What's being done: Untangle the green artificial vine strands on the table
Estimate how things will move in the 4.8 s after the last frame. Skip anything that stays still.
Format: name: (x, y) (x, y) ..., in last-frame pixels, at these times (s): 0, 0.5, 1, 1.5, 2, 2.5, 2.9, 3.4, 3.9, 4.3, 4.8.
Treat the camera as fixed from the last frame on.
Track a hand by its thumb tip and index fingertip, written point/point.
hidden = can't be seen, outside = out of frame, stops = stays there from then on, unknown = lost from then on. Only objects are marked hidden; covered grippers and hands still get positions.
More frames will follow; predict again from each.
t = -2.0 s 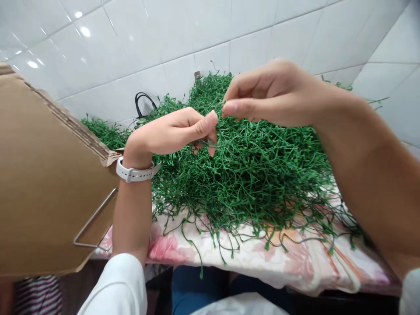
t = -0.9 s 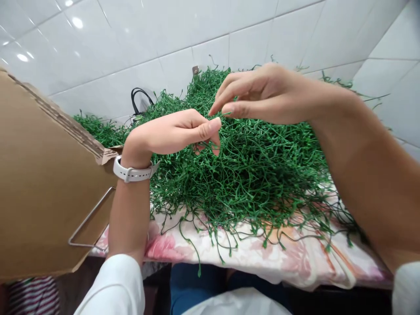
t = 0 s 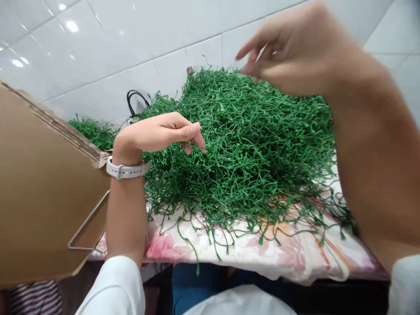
green artificial vine strand: (189, 145) (193, 140) (179, 133) (188, 110) (188, 106) (201, 97) (215, 87) (229, 81) (226, 96) (258, 61) (208, 81)
left hand: (208, 131)/(201, 152) (211, 118)/(206, 146) (180, 105)/(192, 140) (215, 120)/(218, 116) (213, 130)/(215, 107) (212, 127)/(218, 113) (206, 119)/(219, 109) (200, 115)/(231, 94) (199, 121)/(217, 115) (243, 121)/(263, 97) (229, 103)/(230, 81)
right hand: (249, 73)/(236, 65) (211, 127)/(219, 126) (235, 84)/(239, 85) (216, 95)/(244, 99) (210, 111)/(216, 110) (227, 95)/(222, 103) (232, 92)/(218, 94) (230, 91)/(223, 91) (226, 99)/(223, 98) (245, 82)/(247, 80) (225, 57)/(231, 87)

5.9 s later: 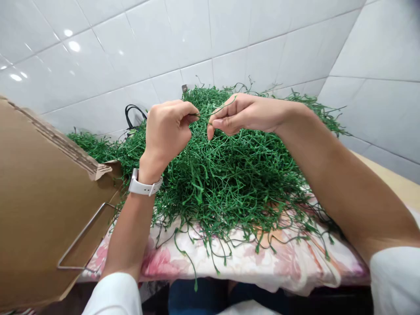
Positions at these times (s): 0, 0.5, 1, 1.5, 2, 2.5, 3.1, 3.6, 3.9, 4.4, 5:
green artificial vine strand: (205, 116) (140, 94) (175, 96) (189, 117) (181, 112) (185, 110) (191, 107) (195, 99) (176, 92) (177, 97) (139, 89)
left hand: (188, 118)/(199, 123) (150, 99)/(151, 102) (175, 96)/(188, 97) (198, 107)/(198, 100) (200, 107)/(199, 96) unknown
right hand: (211, 130)/(214, 140) (237, 114)/(233, 119) (211, 108)/(216, 115) (205, 118)/(213, 121) (224, 113)/(231, 116) (251, 92)/(248, 97) (208, 103)/(220, 106) (223, 109)/(220, 112) (213, 130)/(217, 134) (207, 133)/(208, 144) (210, 112)/(217, 117)

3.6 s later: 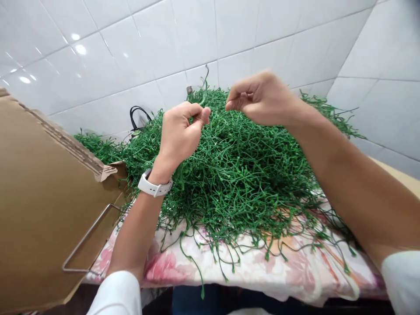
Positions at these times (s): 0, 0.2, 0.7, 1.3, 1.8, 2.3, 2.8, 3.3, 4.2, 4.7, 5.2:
green artificial vine strand: (203, 101) (183, 93) (184, 98) (147, 90) (197, 85) (165, 71) (182, 93) (188, 109) (194, 99) (202, 78) (196, 78)
left hand: (206, 111)/(205, 127) (191, 106)/(193, 119) (185, 108)/(189, 117) (154, 82)/(161, 102) (218, 101)/(202, 125) (185, 81)/(182, 106) (204, 103)/(198, 108) (201, 108)/(206, 90) (177, 89)/(188, 103) (184, 102)/(184, 107) (206, 107)/(195, 118)
right hand: (231, 110)/(227, 113) (221, 132)/(226, 136) (215, 135)/(216, 146) (218, 113)/(224, 119) (208, 81)/(220, 117) (224, 85)/(237, 99) (209, 125)/(220, 128) (202, 130)/(215, 133) (205, 113)/(219, 120) (213, 90)/(225, 102) (219, 80)/(214, 104)

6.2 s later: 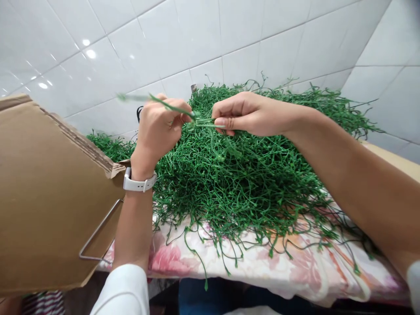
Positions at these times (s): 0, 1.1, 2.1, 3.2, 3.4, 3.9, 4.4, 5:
green artificial vine strand: (193, 119) (220, 116) (240, 68) (209, 121) (209, 121) (201, 103) (282, 36) (190, 90)
left hand: (188, 117)/(190, 123) (218, 114)/(215, 123) (193, 114)/(203, 117) (236, 121)/(219, 131) (233, 118)/(214, 132) (232, 107)/(213, 127) (213, 103)/(210, 112) (214, 102)/(207, 114)
right hand: (212, 132)/(227, 133) (216, 110)/(229, 118) (258, 73)/(263, 80) (216, 114)/(228, 111) (215, 108)/(225, 109) (219, 102)/(222, 107) (298, 36)/(307, 43) (213, 112)/(207, 110)

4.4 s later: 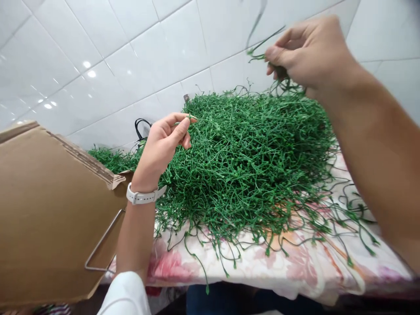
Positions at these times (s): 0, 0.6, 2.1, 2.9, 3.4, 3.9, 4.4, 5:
green artificial vine strand: (253, 53) (174, 108) (212, 88) (198, 82) (183, 85) (181, 106) (217, 124) (228, 116)
left hand: (195, 117)/(195, 123) (195, 116)/(191, 126) (192, 126)/(196, 131) (219, 131)/(209, 115) (199, 120)/(200, 116) (196, 124)/(197, 134) (195, 132)/(193, 144) (211, 130)/(206, 147)
right hand: (267, 51)/(274, 58) (197, 124)/(192, 122) (229, 106)/(225, 100) (217, 126)/(202, 89) (206, 124)/(188, 102) (202, 131)/(196, 101) (223, 109)/(212, 108) (219, 99)/(218, 99)

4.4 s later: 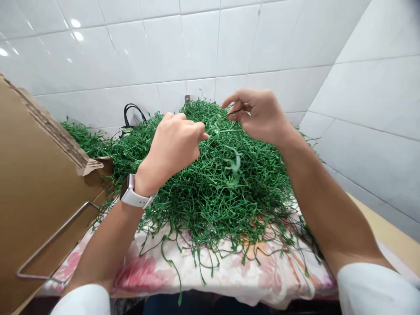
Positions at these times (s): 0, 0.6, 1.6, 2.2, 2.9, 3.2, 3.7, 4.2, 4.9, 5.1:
green artificial vine strand: (223, 129) (235, 126) (197, 86) (190, 85) (236, 114) (270, 53) (205, 93) (232, 106) (241, 66) (234, 76)
left hand: (201, 131)/(195, 144) (218, 134)/(209, 149) (216, 105)/(211, 125) (219, 122)/(211, 134) (206, 144)/(211, 157) (213, 131)/(218, 138) (216, 125)/(210, 130) (227, 148)/(205, 158) (190, 136)/(188, 114) (229, 137)/(217, 151)
right hand: (231, 117)/(221, 113) (228, 107)/(227, 107) (218, 114)/(223, 110) (221, 109)/(221, 111) (229, 103)/(238, 105) (266, 80)/(275, 86) (228, 102)/(234, 104) (210, 123)/(224, 119) (234, 107)/(244, 106) (223, 112)/(232, 112)

